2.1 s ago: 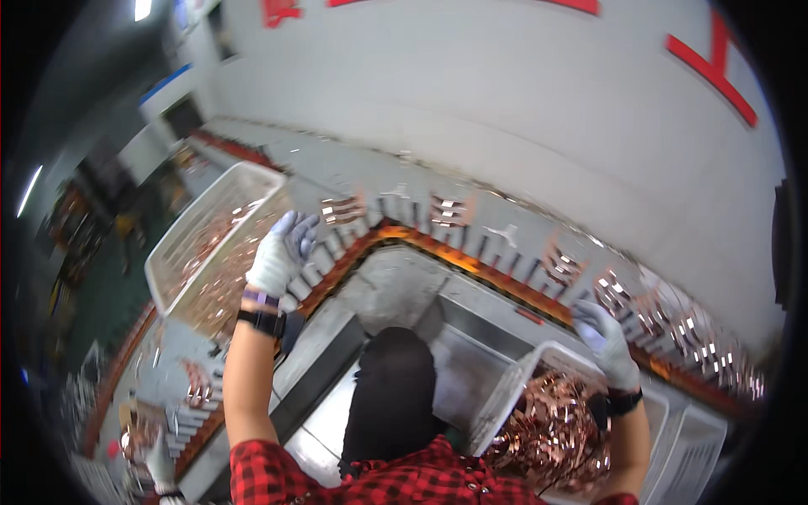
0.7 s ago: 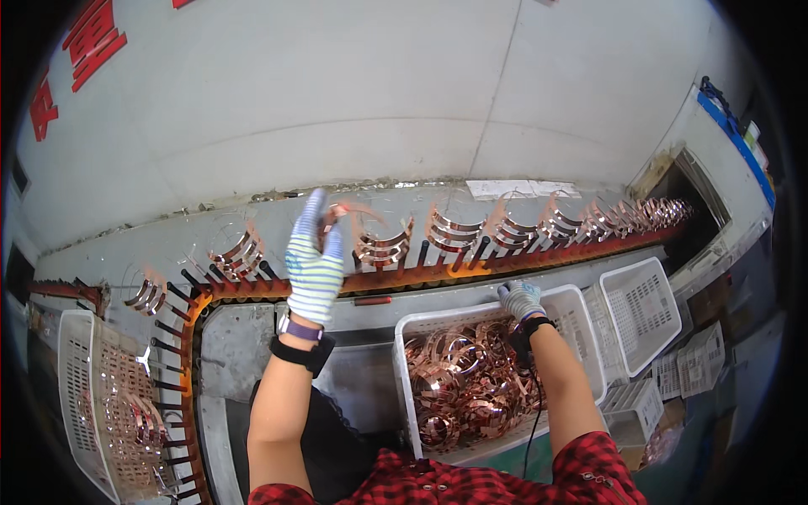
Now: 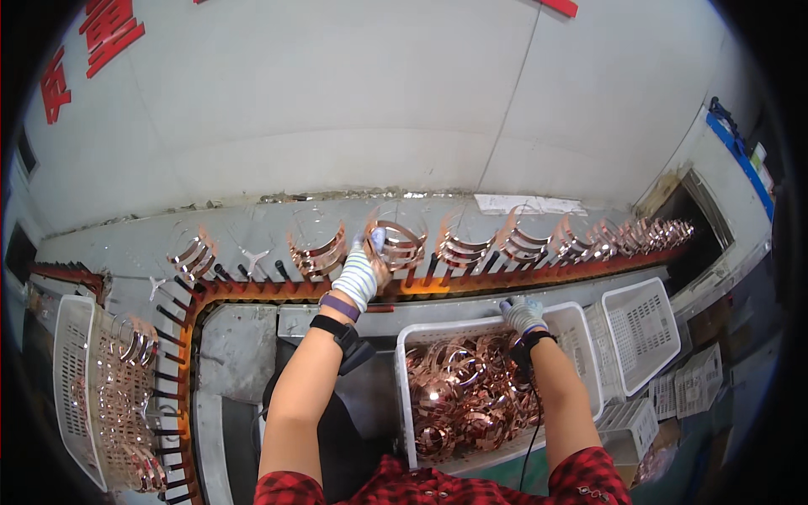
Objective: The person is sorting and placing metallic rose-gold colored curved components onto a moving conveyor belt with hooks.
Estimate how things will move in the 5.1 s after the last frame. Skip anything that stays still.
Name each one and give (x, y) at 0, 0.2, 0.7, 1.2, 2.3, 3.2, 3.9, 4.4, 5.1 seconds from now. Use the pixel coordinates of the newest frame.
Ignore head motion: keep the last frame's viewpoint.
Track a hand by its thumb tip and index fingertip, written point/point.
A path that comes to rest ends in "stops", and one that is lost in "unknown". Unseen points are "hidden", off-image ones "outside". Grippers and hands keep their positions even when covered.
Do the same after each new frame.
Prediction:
bunch of curved rose-gold strips: (377, 256) (385, 255) (446, 284) (445, 251) (405, 249) (514, 390) (504, 387) (506, 386) (536, 378)
bunch of curved rose-gold strips: hidden hidden hidden hidden (510, 240) (569, 237) (638, 228) (597, 239) (602, 344)
left hand: (365, 236)/(379, 231) (377, 235)/(368, 229) (424, 269)/(422, 231) (425, 240)/(420, 227) (385, 230)/(381, 196) (504, 374)/(542, 337) (482, 367)/(514, 342) (476, 362)/(502, 345) (519, 358)/(554, 328)
right hand: (505, 304)/(511, 305) (507, 304)/(513, 308) (513, 301)/(517, 303) (526, 301)/(529, 303) (544, 239)/(517, 253) (575, 223)/(565, 225) (639, 218)/(636, 218) (582, 230)/(584, 229) (614, 335)/(623, 308)

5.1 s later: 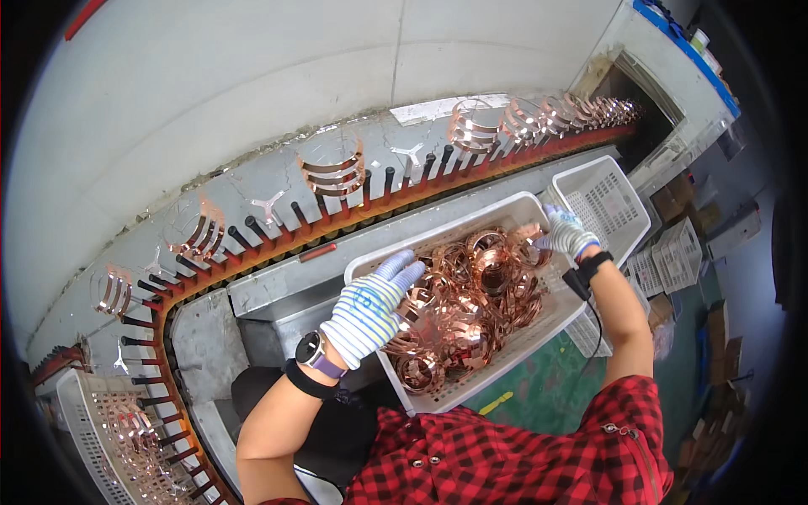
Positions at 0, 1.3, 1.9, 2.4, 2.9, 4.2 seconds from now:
bunch of curved rose-gold strips: (414, 322) (533, 256) hidden hidden hidden hidden
bunch of curved rose-gold strips: (526, 246) (580, 255) hidden hidden hidden hidden
bunch of curved rose-gold strips: hidden (521, 120) (521, 120) (563, 111) (576, 109) (580, 115)
left hand: (392, 303)/(423, 265) (546, 254)/(536, 216) (553, 253)/(539, 226) (572, 240)/(556, 221) (589, 229)/(574, 212) (620, 205)/(611, 192)
right hand: (537, 237)/(543, 205) (596, 253)/(587, 245) (532, 115)/(512, 135) (542, 88)/(535, 68) (584, 99)/(579, 105) (607, 111)/(604, 106)

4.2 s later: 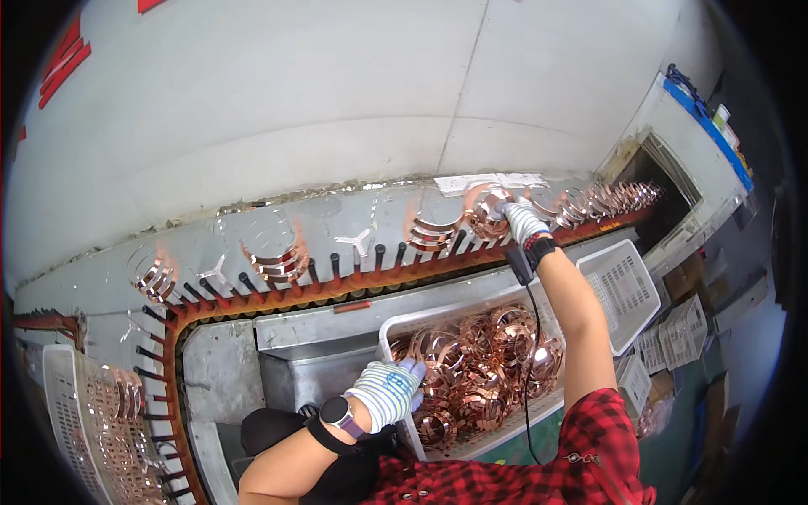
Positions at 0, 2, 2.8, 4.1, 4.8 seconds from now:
white plastic basket of rose-gold parts: (480, 372) (541, 335) (548, 328) (590, 296) (590, 296)
bunch of curved rose-gold strips: (487, 211) (563, 299) (563, 299) hidden hidden
left hand: (426, 395)/(423, 368) (580, 332)/(573, 310) (605, 311)/(599, 296) (631, 277)/(625, 263) (632, 274)/(626, 262)
right hand: (509, 207)/(510, 198) (604, 270)/(607, 259) (617, 272)/(626, 258) (624, 161)/(620, 155) (614, 179)/(610, 173)

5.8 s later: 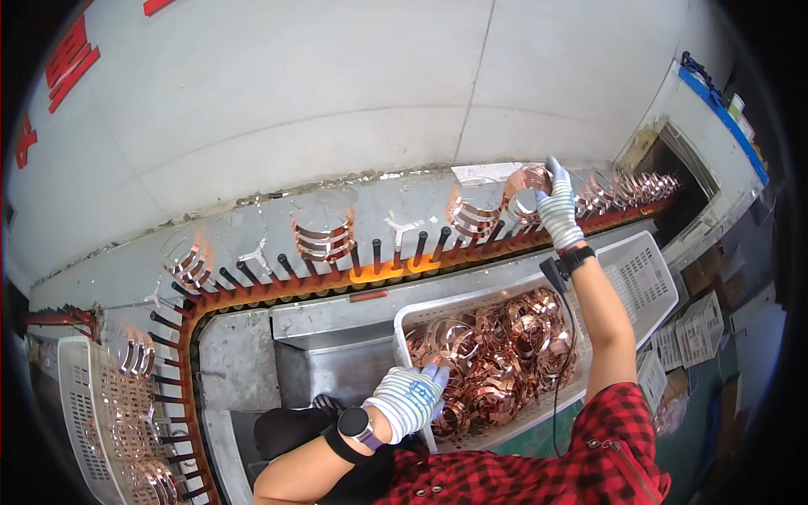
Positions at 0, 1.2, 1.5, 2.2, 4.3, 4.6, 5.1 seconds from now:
bunch of curved rose-gold strips: (529, 196) (592, 251) (574, 296) (530, 192) (596, 191) (594, 193) (656, 192)
three-pronged wire holder: hidden (558, 234) (520, 285) (411, 215) hidden hidden hidden
left hand: (444, 400)/(443, 373) (531, 297)/(517, 240) (528, 305)/(518, 282) (425, 226)/(424, 217) (596, 365)/(590, 344) (608, 358)/(601, 338) (629, 342)/(622, 323)
right hand: (553, 185)/(562, 161) (625, 204)/(588, 195) (615, 245)/(599, 222) (546, 210)/(545, 197) (617, 208)/(620, 176) (624, 173)/(621, 167) (673, 189)/(664, 186)

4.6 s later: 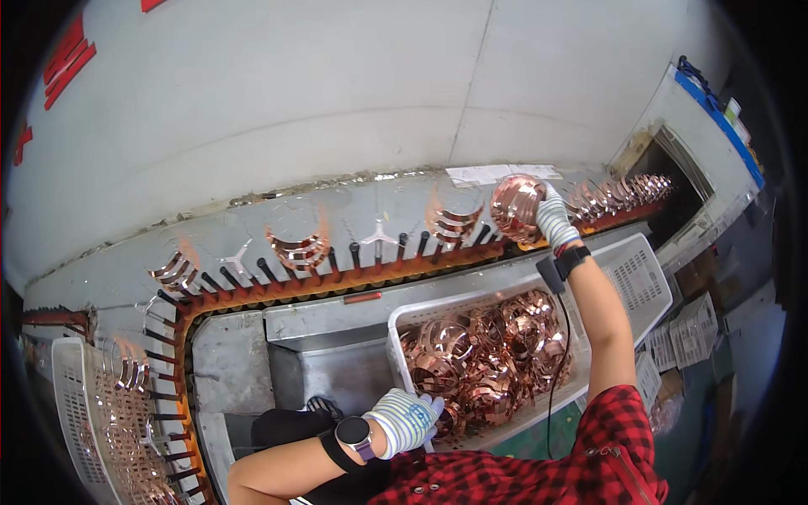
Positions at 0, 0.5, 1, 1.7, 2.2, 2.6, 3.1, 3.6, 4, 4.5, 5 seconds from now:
white plastic basket of rose-gold parts: (486, 364) (486, 364) (486, 364) (486, 364) (593, 317) (602, 307) (569, 327) stops
bunch of curved rose-gold strips: (519, 207) (609, 200) (574, 192) (571, 312) (575, 313) (575, 313) (575, 313) hidden hidden hidden hidden
bunch of curved rose-gold strips: hidden hidden hidden hidden hidden hidden (599, 191) (610, 180) (654, 179) (643, 189) (659, 182)
left hand: (431, 429)/(433, 403) (473, 414)/(474, 388) (517, 400)/(511, 376) (566, 386)/(559, 364) (594, 366)/(587, 348) (607, 354)/(602, 337) (629, 341)/(621, 328) (646, 315)/(637, 305) (653, 306)/(646, 295) (662, 296)/(654, 284) (658, 293)/(651, 282)
right hand: (529, 189)/(531, 180) (622, 200)/(610, 197) (586, 184)/(591, 178) (613, 284)/(611, 272) (629, 280)/(637, 271) (637, 275)/(646, 266) (627, 217)/(626, 219) (619, 173)/(619, 156) (661, 172)/(659, 174) (648, 183)/(647, 182) (668, 178)/(664, 177)

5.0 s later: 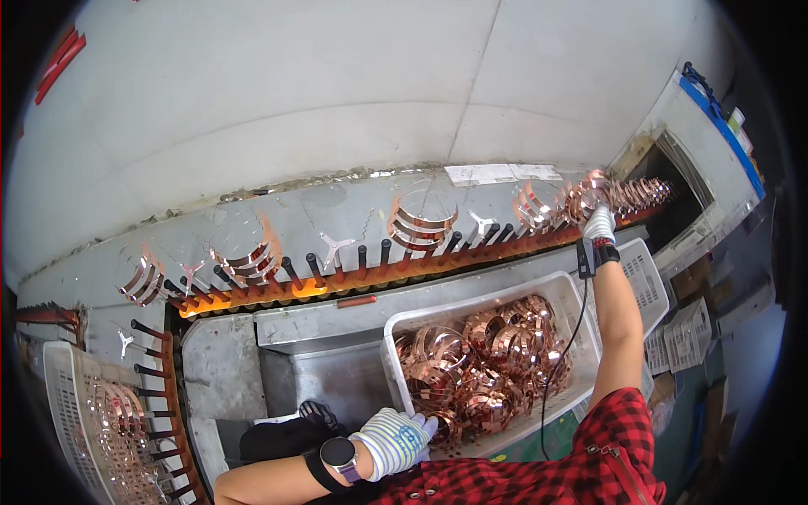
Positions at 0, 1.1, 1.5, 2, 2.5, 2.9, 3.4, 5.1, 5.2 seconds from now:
white plastic basket of rose-gold parts: (490, 369) (490, 369) (490, 369) (490, 369) (490, 369) (624, 304) (630, 297) (670, 250) (670, 250)
bunch of curved rose-gold strips: (590, 199) (616, 180) (616, 194) (614, 191) (653, 244) (624, 324) (624, 324) hidden hidden
bunch of curved rose-gold strips: hidden hidden hidden hidden hidden hidden hidden (629, 189) (648, 192)
left hand: (423, 449)/(425, 422) (518, 403)/(515, 379) (537, 388)/(529, 365) (575, 371)/(567, 351) (615, 358)/(608, 339) (635, 346)/(628, 329) (652, 330)/(644, 317) (681, 284)/(673, 277) (682, 284)/(674, 276)
right hand: (600, 193)/(597, 191) (627, 175)/(626, 165) (602, 212)/(605, 205) (635, 181)/(636, 169) (663, 233)/(659, 227) (659, 291)/(656, 280) (658, 277)/(663, 276) (647, 185)/(641, 190) (646, 186)/(640, 192)

